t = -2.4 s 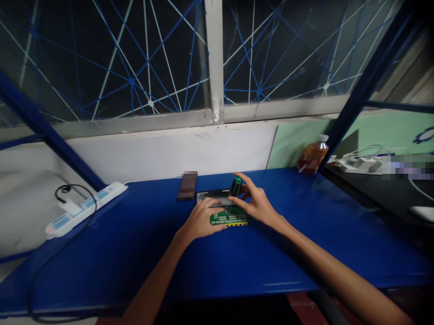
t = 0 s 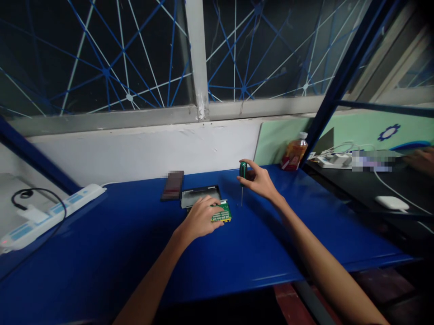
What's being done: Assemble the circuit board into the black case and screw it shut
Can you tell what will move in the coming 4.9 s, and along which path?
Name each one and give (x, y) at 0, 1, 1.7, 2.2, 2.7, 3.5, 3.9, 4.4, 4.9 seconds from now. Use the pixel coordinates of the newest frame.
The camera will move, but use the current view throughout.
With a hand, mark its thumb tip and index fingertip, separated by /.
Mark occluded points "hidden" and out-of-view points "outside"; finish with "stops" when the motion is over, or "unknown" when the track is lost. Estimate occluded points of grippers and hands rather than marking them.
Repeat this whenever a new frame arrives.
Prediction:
green and black screwdriver: (243, 172) (238, 172) (241, 169) (241, 170) (239, 172) (234, 177) (229, 180) (227, 181) (225, 185)
left hand: (223, 221)/(226, 213) (229, 215)/(228, 214) (224, 207)/(225, 211) (222, 206)/(225, 209) (223, 206)/(225, 208) (219, 205)/(225, 204) (220, 207)/(225, 208) stops
right hand: (240, 178)/(240, 163) (233, 178)/(237, 160) (235, 175)/(241, 156) (234, 176)/(242, 156) (232, 178)/(240, 157) (229, 183)/(233, 163) (226, 186)/(228, 166) (224, 189)/(226, 168) (222, 193)/(222, 171)

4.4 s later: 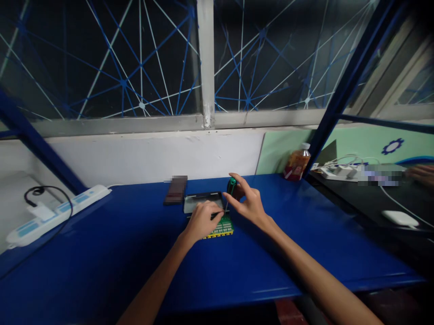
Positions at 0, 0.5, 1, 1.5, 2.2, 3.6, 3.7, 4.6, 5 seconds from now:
right hand: (228, 195)/(230, 175) (226, 199)/(226, 177) (225, 198)/(227, 178) (227, 200)/(227, 175) (225, 199)/(227, 175) (225, 199)/(225, 176) (224, 199)/(225, 176) (225, 198)/(225, 175) (226, 199)/(220, 176)

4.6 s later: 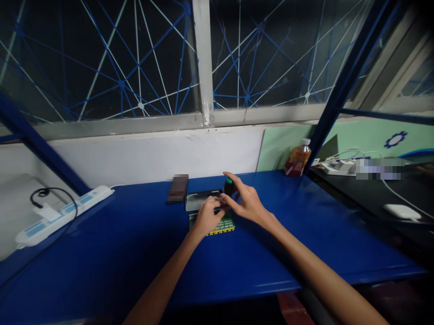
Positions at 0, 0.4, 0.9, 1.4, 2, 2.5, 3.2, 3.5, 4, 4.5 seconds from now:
right hand: (225, 196)/(225, 173) (227, 197)/(220, 174) (222, 197)/(223, 177) (225, 196)/(222, 174) (223, 195)/(218, 174) (225, 194)/(224, 172) (225, 195)/(214, 174) (224, 196)/(218, 176) (227, 196)/(222, 173) (225, 196)/(222, 173)

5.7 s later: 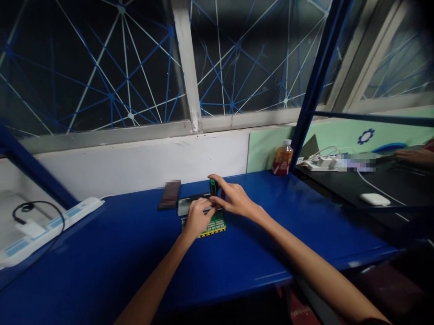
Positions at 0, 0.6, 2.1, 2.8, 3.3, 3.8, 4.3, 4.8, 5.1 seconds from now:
green and black screwdriver: (214, 188) (226, 174) (230, 176) (230, 176) (231, 175) (230, 176) (195, 183) (191, 188) (189, 190)
left hand: (216, 206)/(218, 206) (217, 206)/(221, 203) (222, 213)/(222, 214) (220, 210)/(221, 212) (217, 207)/(219, 209) (216, 206)/(217, 206) (195, 209)/(198, 206) (192, 212)/(196, 211) (192, 213)/(196, 212)
right hand: (214, 198)/(209, 177) (224, 183)/(225, 165) (226, 180)/(230, 164) (226, 181)/(230, 163) (227, 181)/(232, 163) (225, 182)/(232, 164) (192, 193)/(192, 172) (188, 198)/(188, 177) (188, 200)/(185, 180)

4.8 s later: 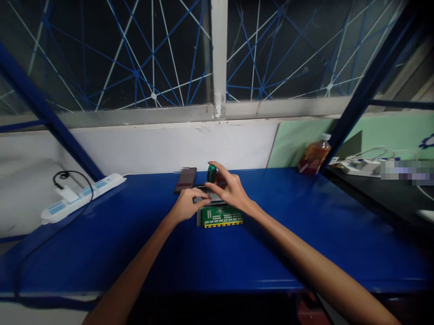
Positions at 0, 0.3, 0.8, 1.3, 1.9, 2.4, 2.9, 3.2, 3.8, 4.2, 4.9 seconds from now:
right hand: (208, 185)/(209, 163) (208, 187)/(206, 166) (205, 190)/(204, 165) (209, 184)/(194, 173) (195, 186)/(204, 178) (211, 187)/(198, 177) (202, 186)/(202, 176) (205, 186)/(200, 174) (201, 188)/(202, 180) (208, 189)/(198, 181) (209, 188)/(198, 180)

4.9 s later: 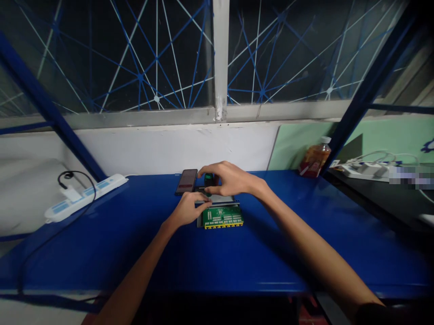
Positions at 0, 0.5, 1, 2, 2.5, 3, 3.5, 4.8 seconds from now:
right hand: (210, 189)/(199, 181) (200, 190)/(202, 185) (208, 189)/(198, 182) (207, 190)/(203, 184) (205, 189)/(202, 175) (209, 186)/(206, 181) (195, 186)/(206, 183) (209, 188)/(198, 175)

